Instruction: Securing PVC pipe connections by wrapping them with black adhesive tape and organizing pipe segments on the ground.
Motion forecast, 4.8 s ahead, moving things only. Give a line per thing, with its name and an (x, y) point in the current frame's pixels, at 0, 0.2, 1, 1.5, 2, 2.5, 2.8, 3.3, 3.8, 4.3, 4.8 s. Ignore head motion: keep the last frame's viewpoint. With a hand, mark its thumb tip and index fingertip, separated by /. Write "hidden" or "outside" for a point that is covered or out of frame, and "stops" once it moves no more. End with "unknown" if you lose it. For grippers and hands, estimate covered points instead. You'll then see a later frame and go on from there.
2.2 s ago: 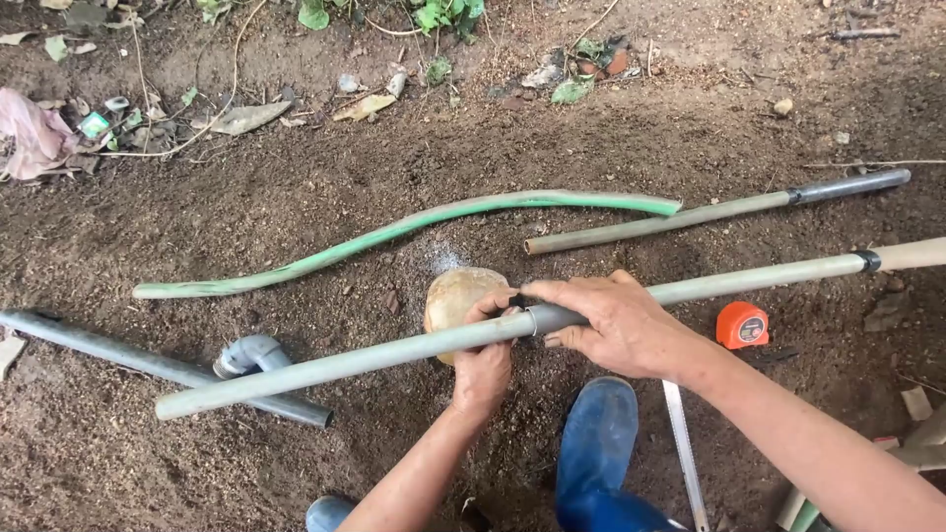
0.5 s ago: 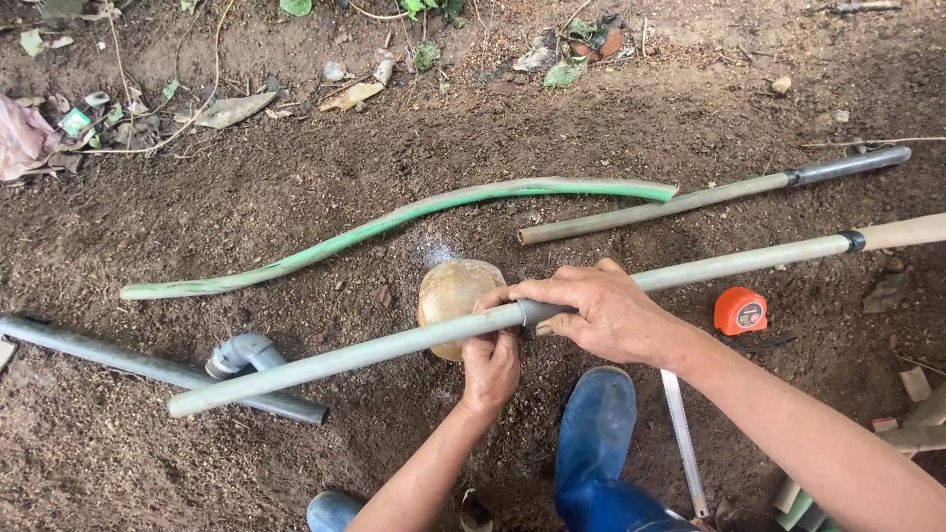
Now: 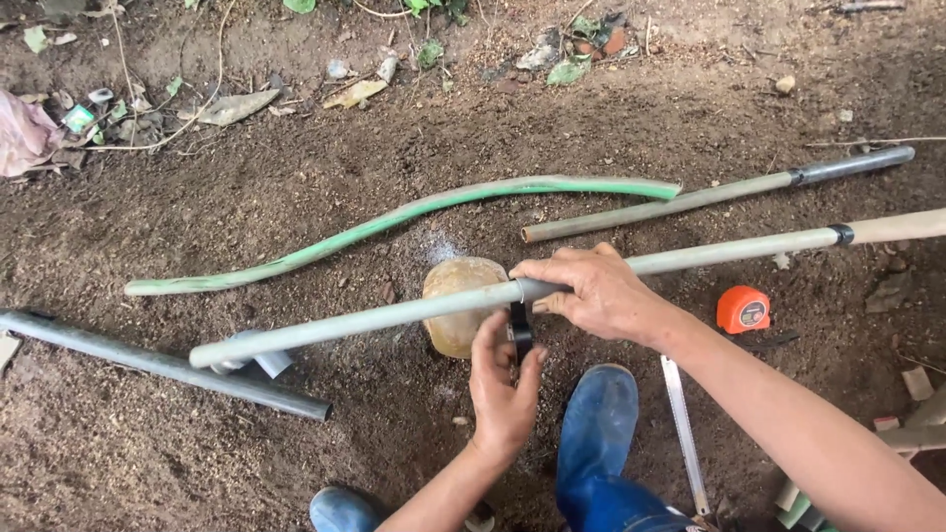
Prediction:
roll of black adhesive tape: (520, 331) (524, 342) (494, 225) (493, 250) (490, 283) (488, 318) (490, 318) (517, 353) (501, 217) (501, 261) (502, 256)
left hand: (534, 353)/(500, 312) (546, 380)/(536, 357) (471, 204)/(448, 161) (498, 218)/(480, 191) (452, 275)/(457, 272) (530, 315)/(472, 272) (523, 317)/(504, 318) (541, 379)/(519, 370) (519, 232)/(508, 237) (515, 240)/(494, 268) (520, 321)/(485, 292)
right hand: (540, 303)/(511, 277) (536, 303)/(507, 278) (526, 305)/(505, 287) (526, 305)/(507, 268) (534, 304)/(498, 272) (537, 309)/(506, 270) (536, 311)/(505, 272) (531, 293)/(502, 270) (522, 314)/(509, 286) (532, 307)/(502, 273) (530, 301)/(501, 266)

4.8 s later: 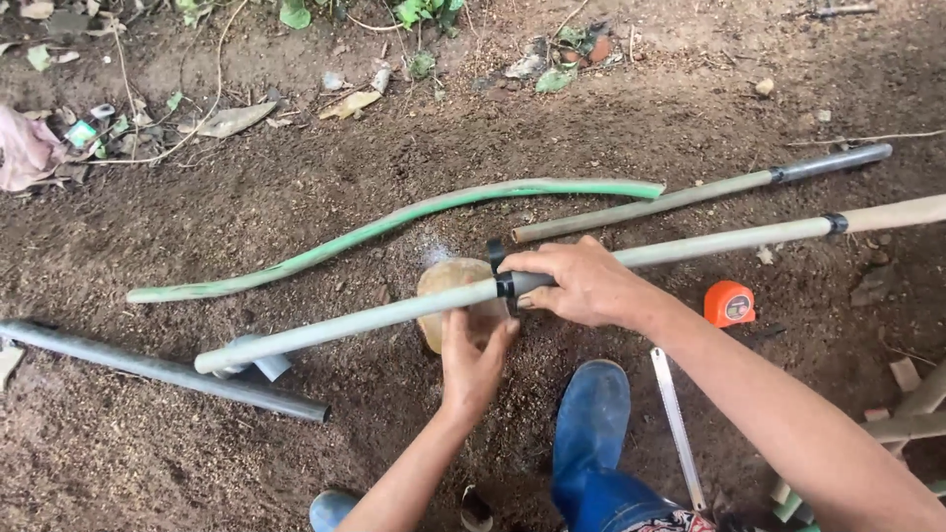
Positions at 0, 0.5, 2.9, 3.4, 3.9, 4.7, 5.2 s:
long joined PVC pipe with gray coupling: (565, 272) (569, 262) (831, 199) (818, 195) (724, 225) (617, 266) (620, 268)
roll of black adhesive tape: (497, 253) (490, 303) hidden hidden hidden (534, 339) (532, 336)
left hand: (515, 318)/(480, 291) (523, 303)/(505, 286) unknown
right hand: (524, 296)/(496, 263) (519, 292)/(495, 260) (504, 270)/(503, 255) (496, 254)/(499, 255) (508, 265)/(501, 264) (541, 301)/(523, 274) (564, 285)/(540, 250)

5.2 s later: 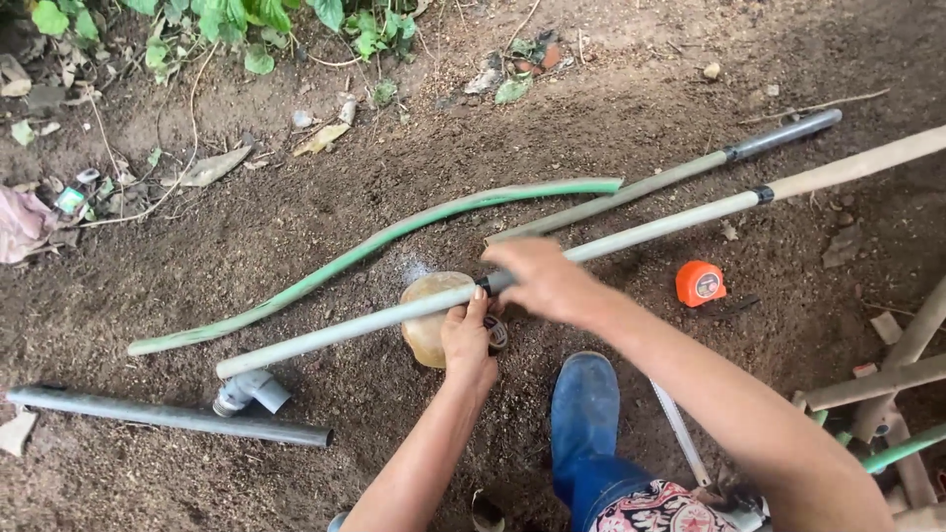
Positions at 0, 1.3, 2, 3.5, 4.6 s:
long joined PVC pipe with gray coupling: (569, 259) (514, 296) (519, 327) (478, 418) (537, 310)
roll of black adhesive tape: (492, 334) (414, 364) (411, 381) (408, 446) (413, 422)
left hand: (472, 288)/(474, 302) (398, 318)/(399, 324) (398, 336)/(399, 338) (396, 424)/(387, 376) (428, 422)/(422, 399)
right hand: (515, 281)/(489, 250) (504, 305)/(498, 291) (481, 332)/(463, 304) (421, 389)/(399, 362) (470, 321)/(455, 294)

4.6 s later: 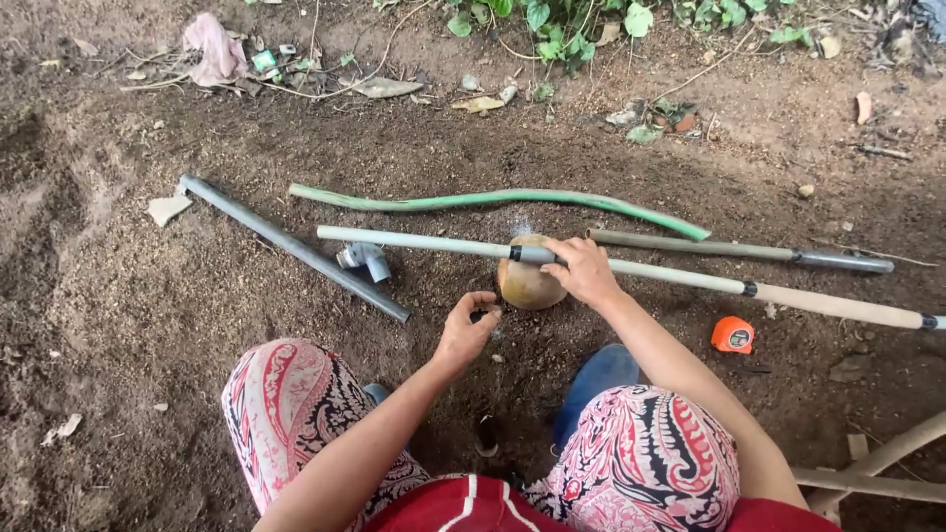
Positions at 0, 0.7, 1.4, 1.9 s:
long joined PVC pipe with gray coupling: (613, 266) (663, 254) stops
roll of black adhesive tape: (482, 313) (507, 314) (518, 318) (525, 322)
left hand: (496, 316)/(493, 301) (523, 318)/(506, 253) (538, 319)/(524, 249) (547, 316)/(527, 259)
right hand: (544, 266)/(540, 242) (534, 291)/(524, 273) (531, 307)/(525, 310) (540, 289)/(541, 298)

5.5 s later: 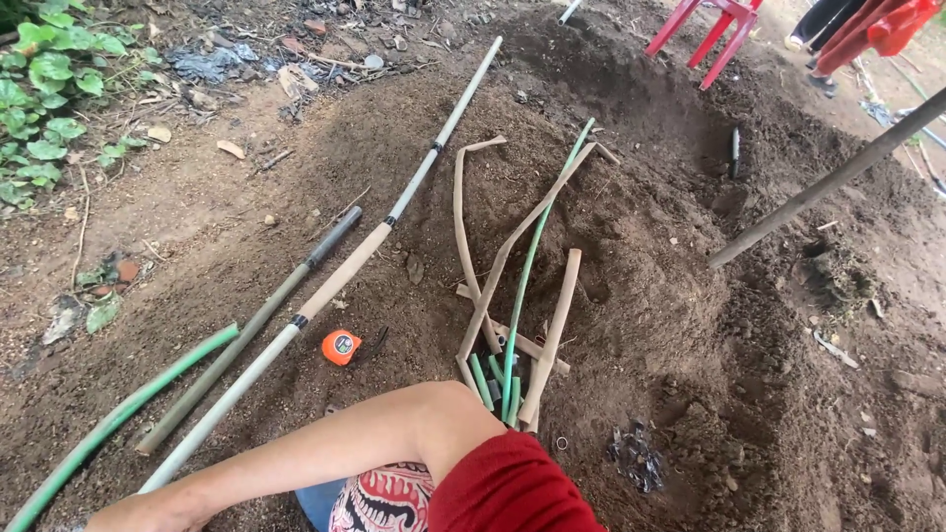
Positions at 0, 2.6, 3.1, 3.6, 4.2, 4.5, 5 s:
long joined PVC pipe with gray coupling: (307, 313) (316, 297) (280, 301) (331, 297) (138, 520) (138, 520) (163, 494)

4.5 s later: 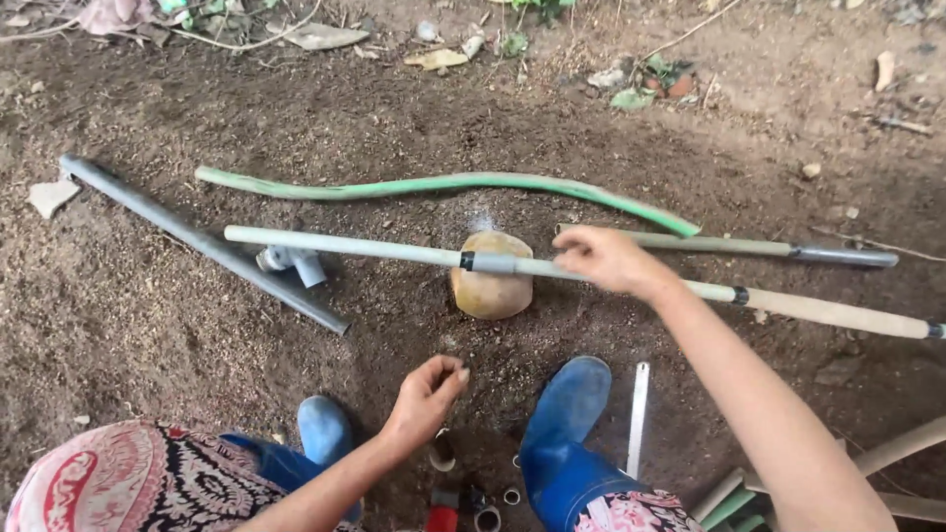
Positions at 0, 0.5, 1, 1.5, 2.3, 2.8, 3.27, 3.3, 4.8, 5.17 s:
long joined PVC pipe with gray coupling: (584, 273) (601, 274) (599, 266) (597, 249) (598, 257) (598, 258) (593, 259) (591, 259) (599, 261) (604, 256)
roll of black adhesive tape: hidden (437, 292) (444, 290) (462, 314) hidden hidden hidden hidden hidden hidden
left hand: (464, 373)/(467, 371) (425, 249)/(424, 250) (427, 246)/(427, 246) (453, 275)/(454, 276) (530, 258)/(526, 249) (526, 256)/(521, 248) (522, 263)/(517, 242) (521, 262)/(518, 243) (522, 254)/(523, 244) (532, 274)/(516, 242)
right hand: (554, 264)/(555, 243) (545, 277)/(530, 253) (530, 275)/(528, 250) (549, 257)/(538, 235) (549, 268)/(536, 244) (547, 270)/(537, 245) (546, 267)/(536, 242) stops

